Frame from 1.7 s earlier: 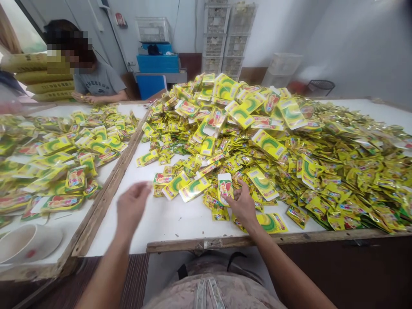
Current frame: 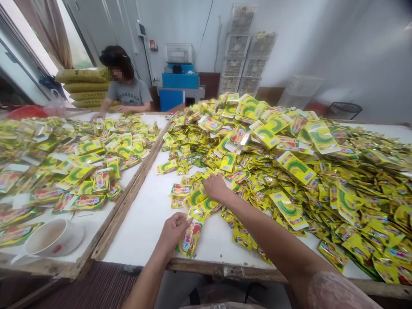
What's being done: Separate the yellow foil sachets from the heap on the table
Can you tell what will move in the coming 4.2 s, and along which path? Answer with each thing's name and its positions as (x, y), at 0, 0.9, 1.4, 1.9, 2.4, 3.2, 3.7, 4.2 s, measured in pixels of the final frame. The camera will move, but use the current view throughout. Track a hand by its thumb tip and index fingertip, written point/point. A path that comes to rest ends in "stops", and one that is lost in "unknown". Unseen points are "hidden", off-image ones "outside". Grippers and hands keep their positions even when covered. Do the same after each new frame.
yellow foil pouch: (191, 236) (197, 238) (202, 239) (201, 237) (198, 237) (199, 234) (195, 229) hidden
small green sachet: hidden (232, 220) (215, 225) (211, 223) hidden hidden hidden hidden
left hand: (194, 219)/(188, 219) (204, 228)/(196, 221) (207, 231)/(203, 223) (204, 228)/(202, 223) (202, 227)/(200, 222) (208, 239)/(205, 231) (200, 228)/(197, 224) (178, 195)/(172, 195)
right hand: (210, 187)/(207, 188) (229, 221)/(228, 212) (211, 223)/(211, 221) (212, 218)/(209, 221) (210, 220)/(203, 208) (204, 231)/(200, 206) (210, 218)/(207, 208) (236, 193)/(234, 187)

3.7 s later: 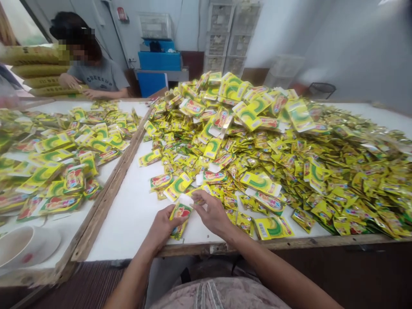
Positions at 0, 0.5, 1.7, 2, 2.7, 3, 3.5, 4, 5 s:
yellow foil pouch: (193, 196) (193, 196) (168, 209) (183, 220) (201, 225) (199, 231) (195, 225) (193, 227) hidden
small green sachet: hidden hidden (195, 189) (191, 201) hidden hidden hidden hidden hidden
small yellow sachet: hidden hidden hidden hidden (235, 197) (210, 209) hidden hidden hidden
left hand: (186, 216)/(183, 211) (159, 186)/(154, 187) (177, 211)/(178, 209) (184, 211)/(181, 203) (202, 213)/(197, 209) (202, 216)/(198, 212) (198, 211)/(193, 205) (194, 212)/(191, 206) (205, 218)/(196, 194)
right hand: (195, 204)/(192, 195) (220, 177)/(218, 172) (196, 190)/(201, 190) (190, 201)/(193, 201) (230, 198)/(231, 195) (211, 205)/(210, 207) (207, 204)/(205, 192) (195, 214)/(197, 195) (200, 167)/(197, 165)

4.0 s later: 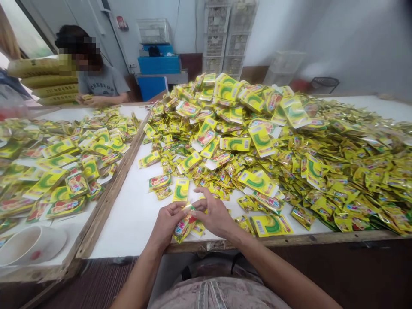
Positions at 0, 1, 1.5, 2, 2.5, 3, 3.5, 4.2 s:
yellow foil pouch: (198, 228) (198, 228) (198, 228) (198, 228) (156, 196) (154, 221) (187, 214) (187, 193)
bunch of small green sachets: hidden hidden hidden hidden (175, 139) (202, 191) stops
left hand: (189, 210)/(187, 205) (202, 216)/(193, 193) (176, 212)/(180, 198) unknown
right hand: (190, 212)/(193, 193) (196, 167)/(193, 165) (182, 155)/(182, 150) (180, 151)/(183, 146) (181, 133)/(180, 127) (210, 189)/(204, 181) (209, 188)/(209, 186) (196, 216)/(197, 216)

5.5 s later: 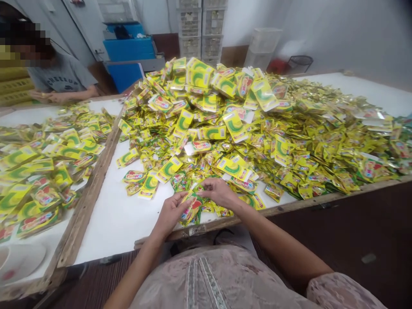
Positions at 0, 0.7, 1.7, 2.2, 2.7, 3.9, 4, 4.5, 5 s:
yellow foil pouch: (191, 209) (186, 211) (179, 210) (174, 216) hidden hidden hidden hidden hidden
small yellow sachet: hidden hidden hidden hidden hidden (196, 190) (199, 190) (179, 197) (194, 191)
left hand: (192, 200)/(192, 194) (189, 201)/(186, 195) (182, 201)/(182, 194) (180, 205)/(179, 197) (90, 182)/(69, 178) (175, 196)/(168, 195) (178, 197)/(170, 196) (178, 198)/(169, 198) (183, 166)/(176, 152)
right hand: (196, 191)/(205, 195) (214, 192)/(219, 196) (189, 200)/(188, 196) (177, 211)/(179, 195) (209, 197)/(209, 196) (203, 194)/(198, 187) (201, 188)/(199, 181) (183, 194)/(187, 187) (193, 188)/(199, 184)

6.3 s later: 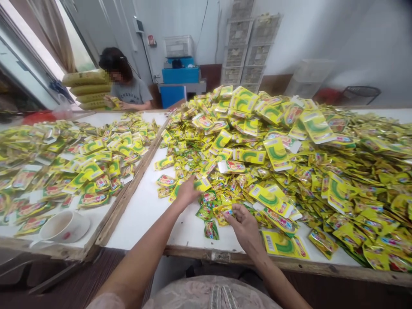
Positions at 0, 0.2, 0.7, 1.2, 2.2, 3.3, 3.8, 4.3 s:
yellow foil pouch: (200, 185) (194, 190) (193, 222) (193, 227) (191, 226) (143, 184) hidden hidden
small yellow sachet: (223, 214) (233, 214) (212, 190) (207, 207) hidden hidden hidden hidden
left hand: (203, 192)/(198, 176) (197, 196)/(196, 189) (192, 220)/(186, 198) (195, 219)/(194, 212) (193, 219)/(191, 214) (153, 187)/(145, 182) (209, 199)/(203, 195) (194, 192)/(189, 193)
right hand: (224, 211)/(230, 210) (232, 212)/(239, 211) (211, 195)/(215, 191) (206, 207)/(206, 202) (198, 210)/(202, 211) (215, 196)/(206, 188) (222, 187)/(219, 185) (219, 190)/(223, 185)

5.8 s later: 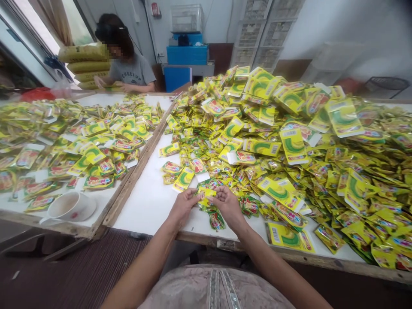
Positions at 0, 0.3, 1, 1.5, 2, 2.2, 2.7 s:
yellow foil pouch: (200, 168) (200, 168) (202, 170) (207, 175) (203, 201) (204, 200) (203, 204)
small yellow sachet: (207, 197) (209, 198) (222, 188) (235, 181) (220, 186) (216, 183) (211, 189)
left hand: (205, 195)/(202, 193) (201, 193)/(201, 196) (193, 171)/(208, 162) (208, 180)/(205, 174) (206, 194)/(202, 191) (208, 196)/(204, 189) (206, 198)/(204, 190)
right hand: (207, 198)/(214, 193) (209, 196)/(214, 195) (219, 189)/(218, 189) (231, 180)/(231, 181) (218, 189)/(220, 190) (215, 185)/(216, 182) (215, 188)/(214, 188)

